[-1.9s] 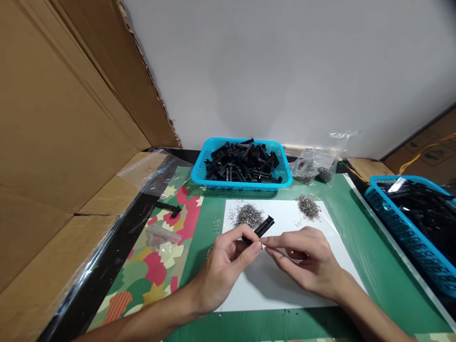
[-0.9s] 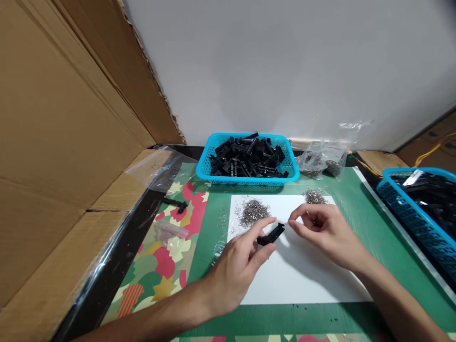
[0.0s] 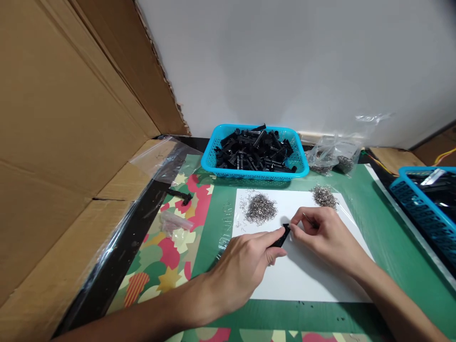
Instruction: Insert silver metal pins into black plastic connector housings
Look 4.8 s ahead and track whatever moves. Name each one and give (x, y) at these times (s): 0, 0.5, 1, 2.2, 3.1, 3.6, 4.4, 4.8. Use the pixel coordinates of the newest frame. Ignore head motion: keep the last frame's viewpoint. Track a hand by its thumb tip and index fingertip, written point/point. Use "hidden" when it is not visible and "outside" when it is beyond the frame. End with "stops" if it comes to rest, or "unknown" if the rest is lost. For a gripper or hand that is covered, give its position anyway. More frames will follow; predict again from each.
black plastic connector housing: (281, 237) (281, 237) (280, 238) (288, 241) (280, 238) (299, 264) (297, 262) (295, 260)
left hand: (280, 248)/(291, 233) (280, 248)/(288, 244) (281, 249)/(287, 244) (284, 259)/(292, 239) (287, 252)/(296, 242) (291, 293)/(302, 286) (291, 293)/(302, 283) (291, 288)/(301, 282)
right hand: (290, 225)/(295, 236) (289, 227)/(294, 239) (291, 231)/(298, 242) (305, 198)/(303, 236) (337, 204)/(301, 224) (276, 192)/(282, 205) (281, 200)/(277, 202) (279, 199)/(278, 204)

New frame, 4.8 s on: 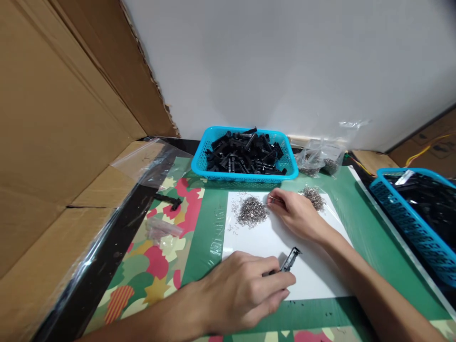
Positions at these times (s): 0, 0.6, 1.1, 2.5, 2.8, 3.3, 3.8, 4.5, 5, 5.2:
black plastic connector housing: (288, 262) (288, 257) (268, 224) (254, 216) (258, 218) (256, 217) (263, 214) (270, 224) stops
left hand: (285, 291)/(294, 284) (282, 286)/(294, 279) (271, 248)/(281, 247) (257, 225)/(252, 240) (259, 225)/(253, 240) (261, 234)/(255, 200) (262, 230)/(267, 228) (266, 233)/(284, 230) (260, 228)/(274, 226) (267, 246)/(264, 218)
right hand: (272, 203)/(271, 207) (277, 198)/(278, 203) (276, 204)/(279, 210) (271, 229)/(262, 231) (270, 231)/(262, 236) (274, 229)/(269, 234) (277, 230)/(272, 237) (270, 240)/(266, 246) (280, 230)/(269, 238) (278, 232)/(270, 238)

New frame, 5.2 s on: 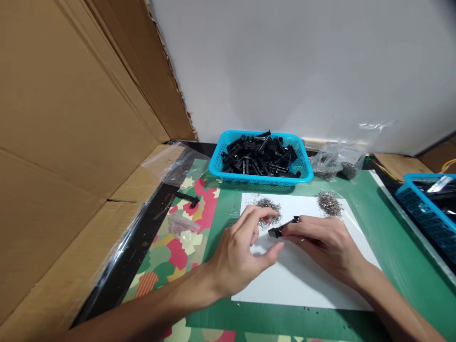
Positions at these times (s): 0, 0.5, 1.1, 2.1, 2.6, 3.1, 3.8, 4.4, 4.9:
black plastic connector housing: (284, 227) (286, 239) (285, 248) (285, 250) (288, 251) (288, 251) (286, 240) (284, 230) (285, 230)
thin metal pin-pushing tool: hidden hidden (299, 237) (294, 235) (301, 235) (301, 238) (307, 234) (312, 244) (311, 247)
left hand: (279, 245)/(277, 217) (274, 243)/(278, 232) (280, 252)/(281, 250) (281, 250)/(282, 255) (283, 251)/(285, 256) (283, 250)/(284, 260) (277, 245)/(282, 243) stops
right hand: (290, 232)/(283, 237) (300, 224)/(286, 228) (292, 210)/(297, 247) (282, 214)/(289, 248) (291, 208)/(294, 248) (291, 214)/(296, 253) (288, 237)/(296, 245) (297, 243)/(300, 251) (298, 244)/(292, 250)

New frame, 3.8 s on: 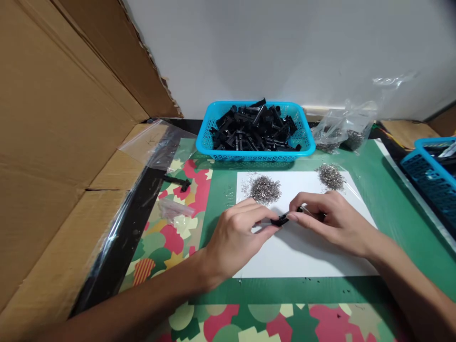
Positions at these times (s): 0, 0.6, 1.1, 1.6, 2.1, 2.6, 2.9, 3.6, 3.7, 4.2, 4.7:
black plastic connector housing: (284, 219) (281, 209) (282, 208) (283, 208) (283, 209) (292, 220) (292, 226) (289, 227) stops
thin metal pin-pushing tool: (306, 211) (311, 221) (310, 224) (312, 228) (314, 196) (333, 217) (306, 214) (290, 217) (290, 213) (293, 199) (294, 202)
left hand: (275, 224)/(279, 222) (274, 224)/(276, 221) (274, 222)/(277, 223) (275, 221)/(277, 224) (277, 222)/(278, 225) (277, 226)/(284, 224) (283, 231)/(288, 227) (279, 227)/(283, 232) (276, 226)/(283, 232) (276, 224)/(283, 231) (271, 223)/(280, 234)
right hand: (286, 216)/(295, 223) (296, 220)/(298, 228) (296, 222)/(291, 228) (296, 225)/(293, 235) (305, 197)/(298, 194) (322, 196)/(338, 226) (299, 179)/(303, 206) (289, 187)/(296, 213) (287, 189)/(297, 216) (287, 188)/(302, 213) (283, 195)/(295, 221)

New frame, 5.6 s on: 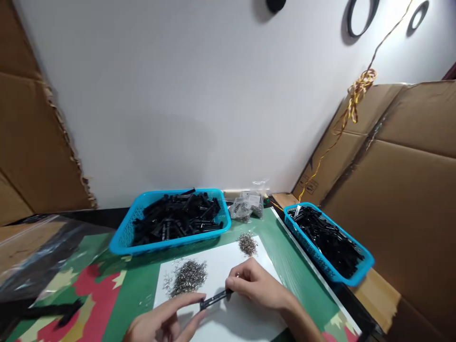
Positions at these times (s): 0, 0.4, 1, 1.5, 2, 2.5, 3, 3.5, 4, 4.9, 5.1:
black plastic connector housing: hidden hidden hidden hidden hidden (186, 306) outside (199, 325) (200, 320) (204, 335) (193, 317)
thin metal pin-pushing tool: hidden hidden hidden hidden hidden hidden hidden hidden hidden (245, 300) (237, 315)
right hand: (221, 282)/(225, 302) (321, 208)/(319, 215) (307, 195)/(302, 205) (233, 268)/(237, 283) (252, 257)/(251, 262) (246, 275)/(244, 281) (243, 275)/(240, 283) (241, 277)/(240, 275) (237, 279)/(240, 286) (223, 327)/(227, 335) (224, 328)/(229, 337)

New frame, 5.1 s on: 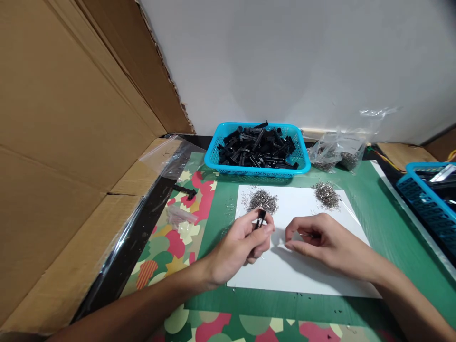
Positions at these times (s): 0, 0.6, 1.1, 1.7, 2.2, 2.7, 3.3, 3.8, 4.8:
black plastic connector housing: (259, 223) (243, 213) (257, 224) (259, 228) (255, 232) (270, 226) (275, 238) (276, 239) (277, 242)
thin metal pin-pushing tool: (301, 240) (270, 252) (278, 257) (296, 266) (299, 241) hidden hidden hidden hidden
small silver metal pin: hidden hidden hidden hidden (275, 229) (295, 210) (288, 230) (287, 230) hidden
left hand: (275, 224)/(270, 230) (264, 214)/(258, 220) (274, 222)/(273, 236) (280, 233)/(267, 245) (275, 227)/(267, 243) (268, 239)/(274, 227) (280, 257)/(263, 246) (286, 254)/(263, 248) (287, 257)/(264, 251)
right hand: (285, 242)/(289, 249) (269, 254)/(263, 255) (288, 235)/(282, 243) (296, 248)/(278, 244) (279, 231)/(276, 235) (297, 209)/(297, 213) (289, 232)/(292, 242) (289, 233)/(292, 239) (312, 217)/(296, 231)

